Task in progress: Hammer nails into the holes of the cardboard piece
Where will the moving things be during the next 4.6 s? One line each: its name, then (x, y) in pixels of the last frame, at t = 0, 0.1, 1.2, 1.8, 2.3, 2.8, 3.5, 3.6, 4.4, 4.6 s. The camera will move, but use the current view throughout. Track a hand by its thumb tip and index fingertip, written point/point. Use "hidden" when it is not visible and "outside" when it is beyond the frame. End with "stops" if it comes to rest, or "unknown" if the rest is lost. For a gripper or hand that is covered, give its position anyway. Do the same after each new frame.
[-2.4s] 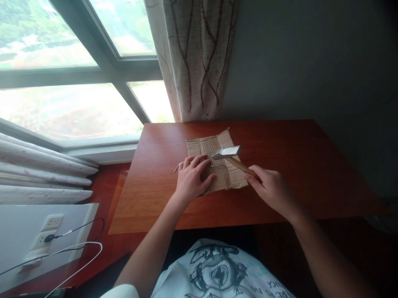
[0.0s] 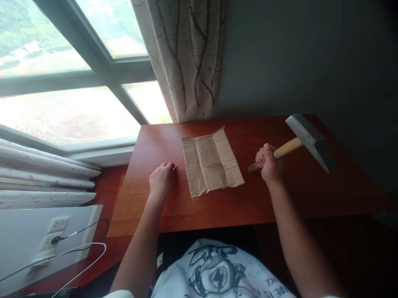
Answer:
hammer with wooden handle: (289, 147) (289, 148) (292, 149) (291, 150) (295, 152) (292, 152) (232, 166) (231, 165) stops
small metal nail: (175, 167) (175, 167) (201, 163) (202, 163) (203, 164) stops
left hand: (172, 169)/(174, 169) (172, 169)/(173, 169) (201, 166)/(201, 165) (202, 166)/(202, 165) (202, 166)/(202, 165) stops
right hand: (267, 144)/(267, 161) (267, 145)/(267, 161) (269, 146)/(268, 163) (269, 146)/(269, 163) (271, 147)/(271, 164) (269, 146)/(268, 163) (237, 174)/(239, 177) (236, 174)/(239, 178) (232, 172)/(240, 179) (232, 173)/(240, 180)

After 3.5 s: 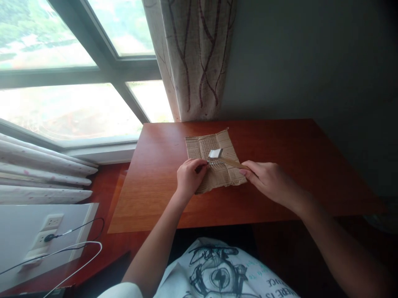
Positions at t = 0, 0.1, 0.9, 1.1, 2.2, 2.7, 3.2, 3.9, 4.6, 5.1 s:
right hand: (242, 172)/(243, 175) (241, 171)/(243, 176) (237, 169)/(244, 177) (236, 171)/(244, 178) (240, 172)/(245, 180) (238, 174)/(243, 181) (237, 174)/(241, 182) (237, 173)/(242, 181) (235, 176)/(237, 181) (238, 174)/(241, 182)

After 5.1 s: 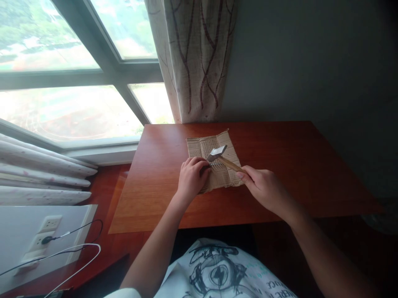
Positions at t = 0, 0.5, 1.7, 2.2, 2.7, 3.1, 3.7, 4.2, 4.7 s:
hammer with wooden handle: (237, 168) (237, 170) (234, 171) (236, 171) (234, 171) (231, 173) (245, 171) (246, 170) (260, 154)
right hand: (239, 174)/(241, 181) (241, 176)/(244, 183) (236, 177)/(238, 182) (238, 176)/(238, 181) (238, 177)/(238, 181) (235, 177)/(237, 182) (248, 177)/(248, 183) (251, 178)/(251, 184) (260, 165)/(260, 160)

